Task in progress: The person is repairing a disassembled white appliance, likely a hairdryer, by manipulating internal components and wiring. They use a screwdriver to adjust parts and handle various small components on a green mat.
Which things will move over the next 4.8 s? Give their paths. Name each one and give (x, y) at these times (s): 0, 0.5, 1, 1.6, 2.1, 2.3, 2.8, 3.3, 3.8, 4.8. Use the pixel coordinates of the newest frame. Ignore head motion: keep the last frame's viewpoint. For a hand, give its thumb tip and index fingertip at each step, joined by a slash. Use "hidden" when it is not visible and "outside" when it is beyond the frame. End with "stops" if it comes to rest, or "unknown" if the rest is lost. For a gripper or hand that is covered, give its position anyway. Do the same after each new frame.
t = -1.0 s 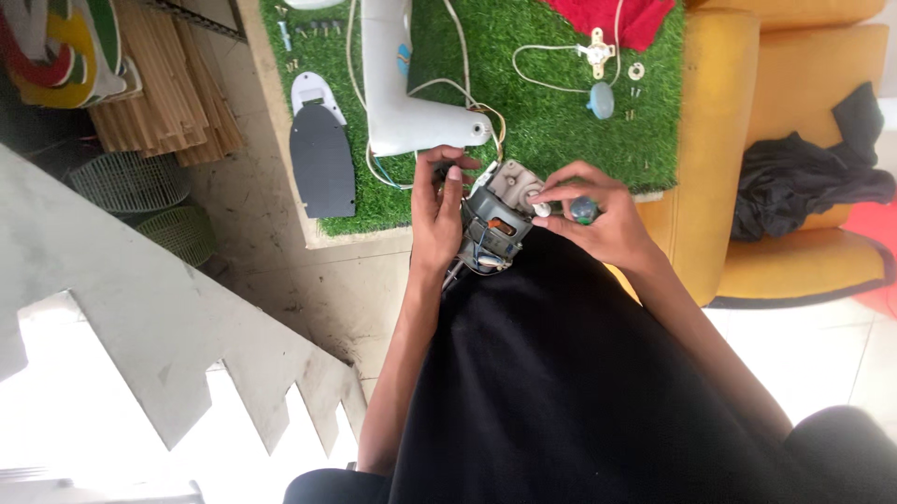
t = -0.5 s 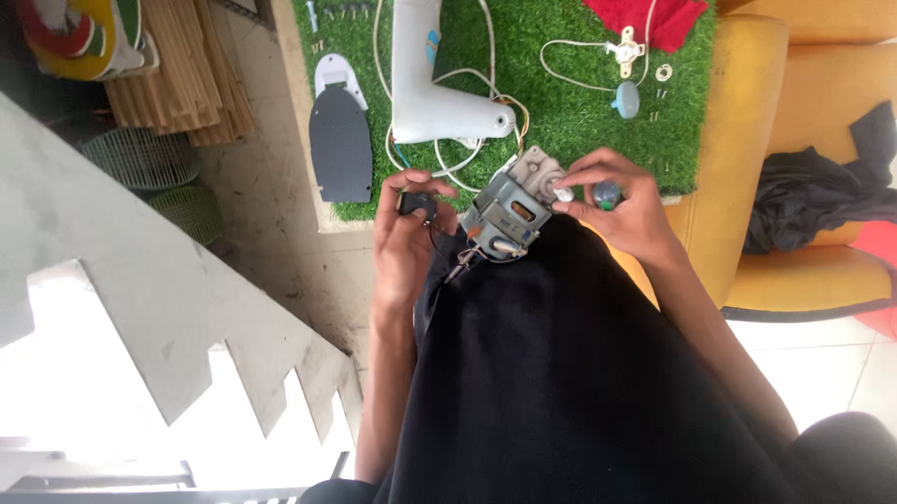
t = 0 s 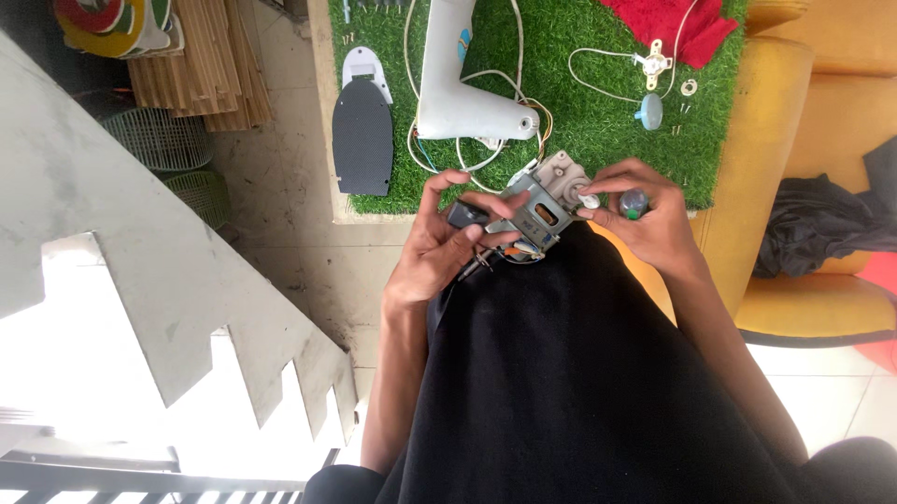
grey fan motor assembly with white gearbox: (541, 211) (552, 210) (556, 204) (538, 212) (529, 203) (531, 206) (550, 205) (557, 205) (547, 191) (528, 179)
green-handled screwdriver: (634, 206) (736, 183) (703, 188) (629, 206) (608, 176) (610, 182) (620, 190) (645, 200) (615, 181) (608, 190)
left hand: (480, 227)/(470, 171) (533, 191)/(534, 160) (521, 170)/(528, 145) (488, 194)/(488, 173) (549, 245)/(502, 163) (549, 247)/(507, 170) (562, 262)/(527, 171) (557, 257)/(546, 162) (553, 238)/(527, 148) (531, 233)/(502, 131)
right hand: (581, 214)/(584, 189) (709, 171)/(711, 157) (682, 184)/(689, 178) (589, 221)/(587, 174) (567, 200)/(562, 151) (575, 214)/(567, 159) (584, 216)/(574, 155) (604, 224)/(594, 163) (587, 208)/(567, 149) (576, 207)/(563, 158)

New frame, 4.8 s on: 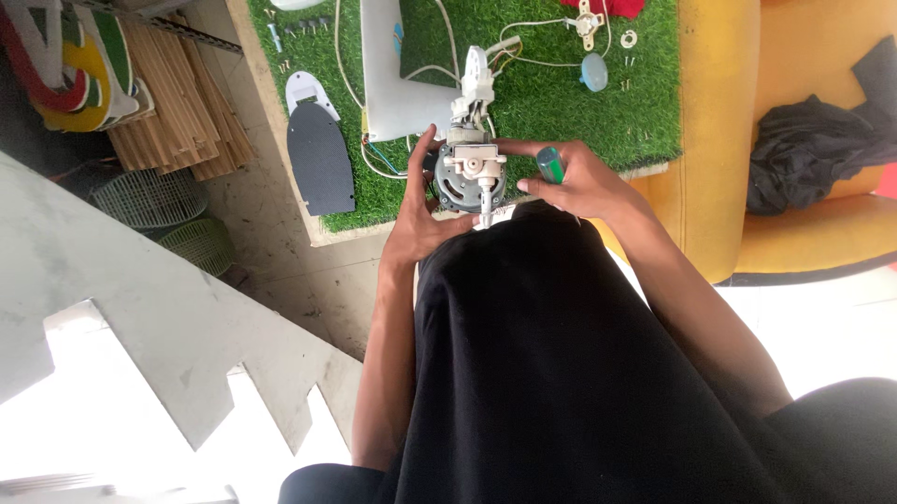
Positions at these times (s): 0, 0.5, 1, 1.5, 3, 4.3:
grey fan motor assembly with white gearbox: (469, 172) (470, 167) (470, 177) (466, 177) (464, 180) (443, 186)
green-handled screwdriver: (551, 167) (547, 171) (543, 181) (645, 143) (505, 165) hidden
left hand: (483, 224)/(433, 132) (489, 211)/(447, 144) (495, 213)/(450, 132) (497, 208)/(439, 138) (498, 207)/(435, 146) (480, 210)/(410, 147)
right hand: (524, 189)/(501, 145) (522, 186)/(499, 150) (516, 190)/(494, 156) (616, 123)/(617, 157) (496, 199)/(475, 157) (471, 253)/(433, 235)

